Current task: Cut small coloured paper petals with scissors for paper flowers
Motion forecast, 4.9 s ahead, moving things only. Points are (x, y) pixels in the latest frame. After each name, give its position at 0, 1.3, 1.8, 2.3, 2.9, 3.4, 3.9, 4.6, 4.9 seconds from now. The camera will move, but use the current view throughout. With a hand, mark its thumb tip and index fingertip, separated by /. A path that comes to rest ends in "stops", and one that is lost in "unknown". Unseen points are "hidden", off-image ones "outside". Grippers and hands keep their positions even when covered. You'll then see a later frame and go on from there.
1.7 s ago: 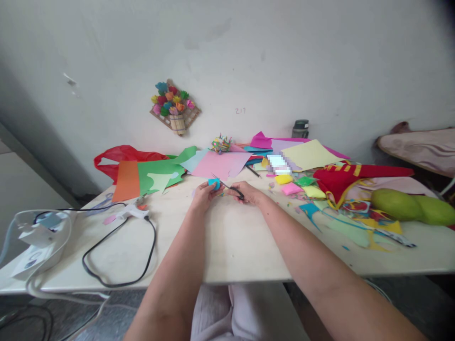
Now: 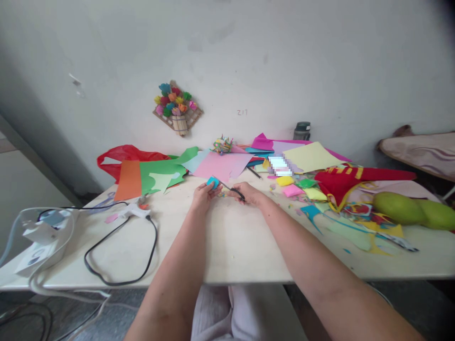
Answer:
black-handled scissors: (233, 190) (229, 189) (228, 189) (228, 189) (229, 189) (232, 186) (235, 186) (234, 181) (234, 179)
small blue paper piece: (213, 183) (216, 182) (216, 181) (216, 182) (215, 182) (199, 176) (202, 177) (228, 194) (225, 191)
left hand: (216, 183)/(215, 183) (218, 182)/(216, 183) (219, 182)/(216, 183) (218, 182)/(216, 183) (218, 182)/(215, 184) (203, 176)/(200, 180) (206, 177)/(202, 180) (231, 195)/(226, 197) (229, 192)/(225, 193)
right hand: (225, 193)/(234, 196) (222, 189)/(227, 194) (221, 189)/(227, 194) (221, 189)/(227, 194) (221, 190)/(227, 194) (225, 188)/(231, 191) (229, 190)/(232, 191) (231, 191)/(231, 181) (231, 190)/(232, 181)

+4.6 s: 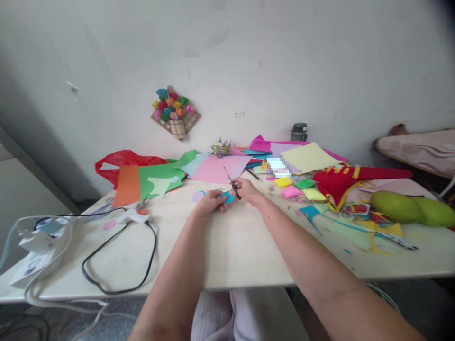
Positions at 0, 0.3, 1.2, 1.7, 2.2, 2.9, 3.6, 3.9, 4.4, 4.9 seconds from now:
black-handled scissors: (232, 184) (233, 182) (233, 188) (228, 192) stops
small blue paper piece: (227, 197) (224, 194) (214, 185) stops
left hand: (230, 197)/(225, 200) (229, 194)/(224, 196) (216, 185)/(214, 187) stops
right hand: (230, 194)/(230, 184) (230, 192)/(230, 184) (226, 190)/(232, 194) (221, 191)/(226, 196) stops

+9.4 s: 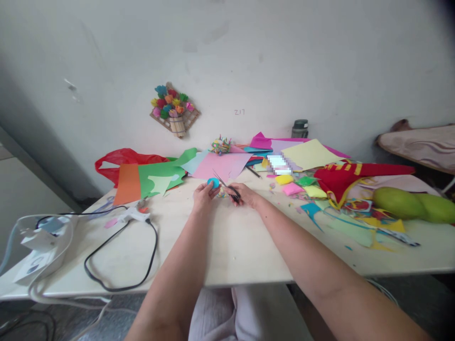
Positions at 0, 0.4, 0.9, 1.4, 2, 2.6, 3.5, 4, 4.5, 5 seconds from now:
black-handled scissors: (228, 188) (228, 189) (228, 189) (228, 188) (230, 186) (235, 181) (235, 181) (235, 181) (234, 181) (237, 179)
small blue paper piece: (213, 183) (215, 183) (215, 183) (214, 184) (210, 181) (204, 194) hidden hidden hidden hidden
left hand: (214, 181)/(210, 185) (215, 182)/(211, 185) (215, 182)/(210, 185) (214, 182)/(210, 186) (209, 178)/(207, 183) (202, 190)/(199, 189) (215, 193)/(212, 191) (211, 188)/(210, 188) (209, 187)/(208, 184) (208, 184)/(206, 180)
right hand: (223, 189)/(227, 194) (222, 188)/(227, 194) (221, 189)/(226, 194) (221, 190)/(226, 193) (225, 187)/(227, 189) (230, 186)/(234, 183) (232, 189)/(235, 182) (232, 189)/(235, 183) (232, 189)/(235, 183) (233, 184)/(234, 181)

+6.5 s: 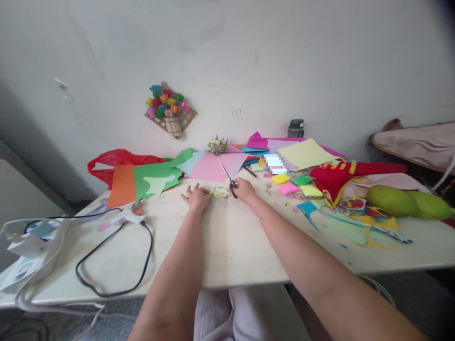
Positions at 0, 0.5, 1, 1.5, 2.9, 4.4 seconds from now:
black-handled scissors: (230, 181) (231, 181) (231, 177) (246, 171) (227, 186) (234, 173)
small yellow paper piece: (228, 192) (228, 192) (228, 192) (228, 192) hidden (221, 186)
left hand: (212, 195)/(210, 194) (212, 188)/(209, 183) (225, 190)/(221, 181) (213, 189)/(212, 189) (220, 194)/(218, 193) (220, 184)/(218, 188)
right hand: (227, 189)/(230, 185) (227, 189)/(230, 184) (227, 186)/(228, 180) (245, 180)/(246, 175) (235, 192)/(230, 186) (228, 179)/(232, 174)

